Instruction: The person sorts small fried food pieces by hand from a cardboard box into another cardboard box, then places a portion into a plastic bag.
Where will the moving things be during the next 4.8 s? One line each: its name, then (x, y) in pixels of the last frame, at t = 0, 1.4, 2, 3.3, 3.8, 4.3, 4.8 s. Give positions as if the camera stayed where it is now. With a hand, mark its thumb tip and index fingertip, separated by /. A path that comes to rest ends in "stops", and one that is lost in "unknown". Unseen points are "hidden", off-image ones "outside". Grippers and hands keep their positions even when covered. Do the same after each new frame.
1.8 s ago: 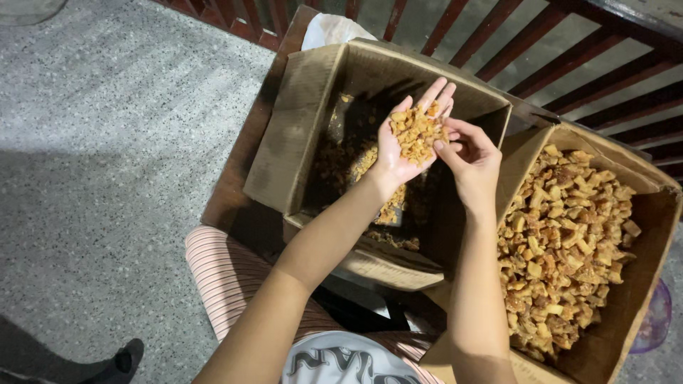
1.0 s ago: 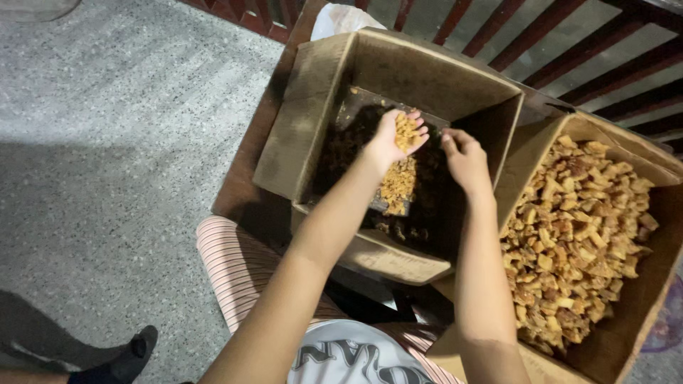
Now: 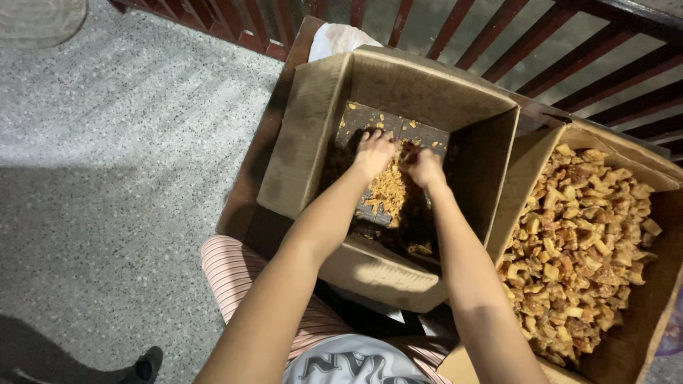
handful of golden fried chunks: hidden hidden hidden (397, 132) (400, 123) (400, 122) (413, 130)
left hand: (388, 156)/(400, 145) (389, 154)/(389, 151) (392, 201)/(392, 182) (401, 115)/(409, 119) (401, 108)/(413, 101) (394, 103)/(411, 97) (403, 110)/(420, 108)
right hand: (401, 167)/(406, 159) (411, 158)/(408, 148) (426, 148)/(423, 147) (440, 132)/(433, 126) (400, 230)/(393, 225) (396, 206)/(397, 196) (435, 134)/(429, 126)

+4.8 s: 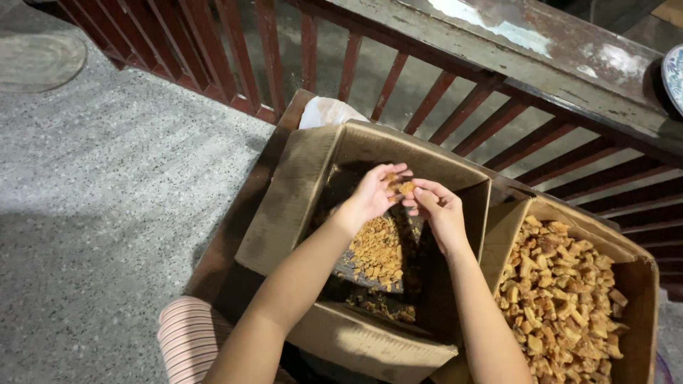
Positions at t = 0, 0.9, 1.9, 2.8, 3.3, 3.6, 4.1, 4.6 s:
pile of fried crumbs: (377, 249) (377, 249) (377, 249) (395, 224) (394, 230) (374, 243) stops
handful of golden fried chunks: (398, 185) (379, 203) (365, 193) stops
left hand: (388, 167)/(404, 165) (384, 184)/(406, 189) (362, 169)/(390, 171) (360, 170)/(387, 171) (357, 168)/(384, 168) (354, 167)/(381, 166) stops
right hand: (419, 190)/(413, 182) (413, 222)/(416, 210) (326, 274)/(319, 264) (363, 264)/(380, 224) (334, 208)/(336, 188) (380, 217)/(385, 203) (397, 203)/(392, 190) (387, 223)/(381, 208)

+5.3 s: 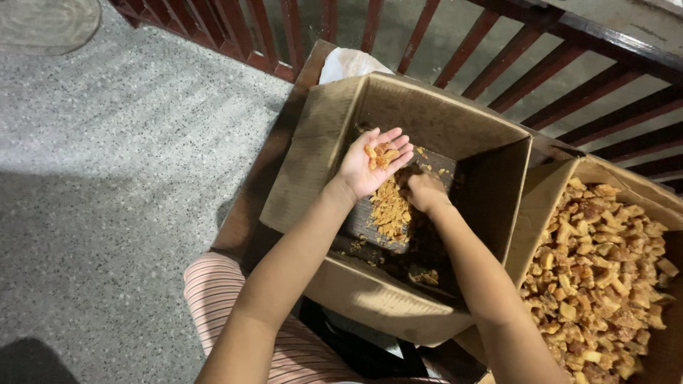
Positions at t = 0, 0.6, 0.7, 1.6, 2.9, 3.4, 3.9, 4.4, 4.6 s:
handful of golden fried chunks: (381, 155) (379, 154) (380, 154) (377, 157) (384, 156) (383, 153) (381, 154) (403, 168) (448, 175)
left hand: (376, 130)/(398, 131) (374, 130)/(396, 130) (374, 130)/(396, 130) (373, 131)/(392, 132) (381, 133)/(404, 136) (379, 131)/(401, 131) (375, 130)/(396, 128) (400, 142)/(424, 143) (448, 151)/(478, 153)
right hand: (402, 195)/(402, 184) (389, 191)/(390, 181) (384, 190)/(387, 177) (433, 163)/(438, 160) (431, 144)/(428, 135) (400, 185)/(405, 177) (415, 140)/(417, 138) (435, 175)/(434, 174) (422, 221)/(415, 206)

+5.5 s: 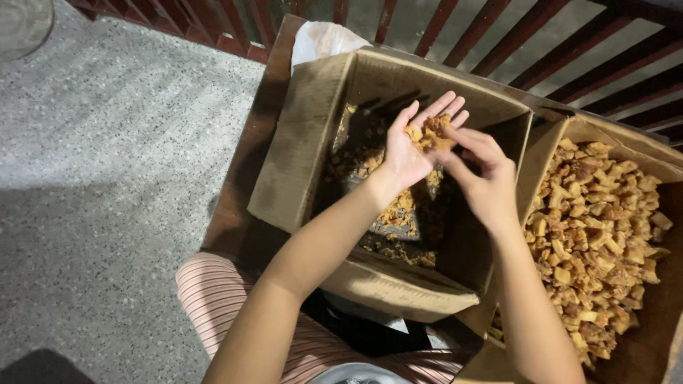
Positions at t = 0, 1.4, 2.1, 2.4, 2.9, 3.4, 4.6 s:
handful of golden fried chunks: (431, 133) (418, 118) (414, 120) (409, 115) (423, 128) (436, 151) hidden
left hand: (415, 104)/(451, 95) (402, 84)/(441, 72) (396, 88)/(432, 74) (389, 83)/(425, 68) (406, 95)/(441, 84) (426, 108)/(449, 94) (597, 242)/(620, 209)
right hand: (445, 159)/(450, 134) (407, 216)/(409, 209) (422, 178)/(421, 175) (449, 168)/(442, 163) (453, 150)/(448, 147) (468, 134)/(445, 113) (558, 240)/(603, 212)

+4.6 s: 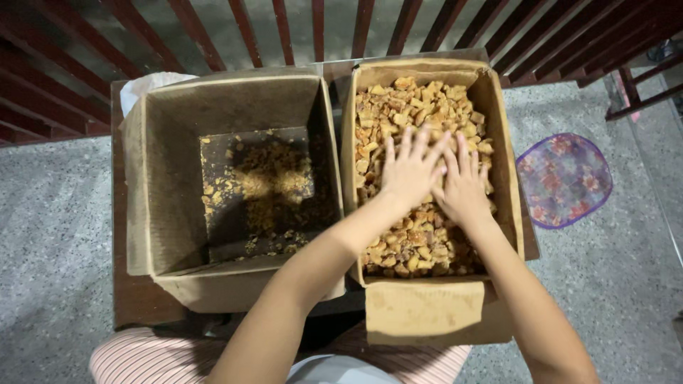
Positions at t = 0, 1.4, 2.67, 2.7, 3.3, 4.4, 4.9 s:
left hand: (446, 169)/(451, 134) (389, 266)/(401, 266) (227, 113)/(234, 101) (227, 113)/(235, 101) (224, 114)/(234, 101) (245, 116)/(272, 117) (234, 111)/(262, 107)
right hand: (426, 180)/(448, 140) (450, 275)/(434, 260) (329, 201)/(327, 197) (328, 200)/(326, 195) (319, 207)/(317, 198) (340, 230)/(348, 221) (326, 222)/(351, 217)

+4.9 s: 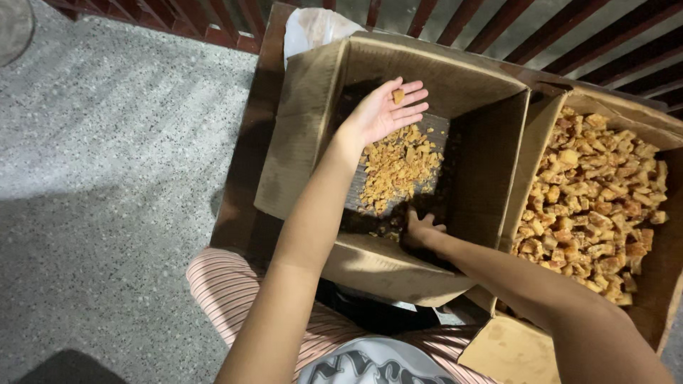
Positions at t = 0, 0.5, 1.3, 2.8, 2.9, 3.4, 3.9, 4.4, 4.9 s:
pile of fried crumbs: (398, 167) (398, 167) (393, 164) (381, 167) stops
few golden fried pieces: (398, 96) (396, 94) (400, 97) (406, 109) stops
right hand: (404, 213)/(427, 215) (402, 194)/(406, 177) (405, 191)/(387, 176) (434, 106)/(438, 97) (426, 109)/(428, 103) (386, 167)/(387, 153) (411, 152)/(416, 142) (446, 122)/(448, 114) (408, 158)/(405, 145)

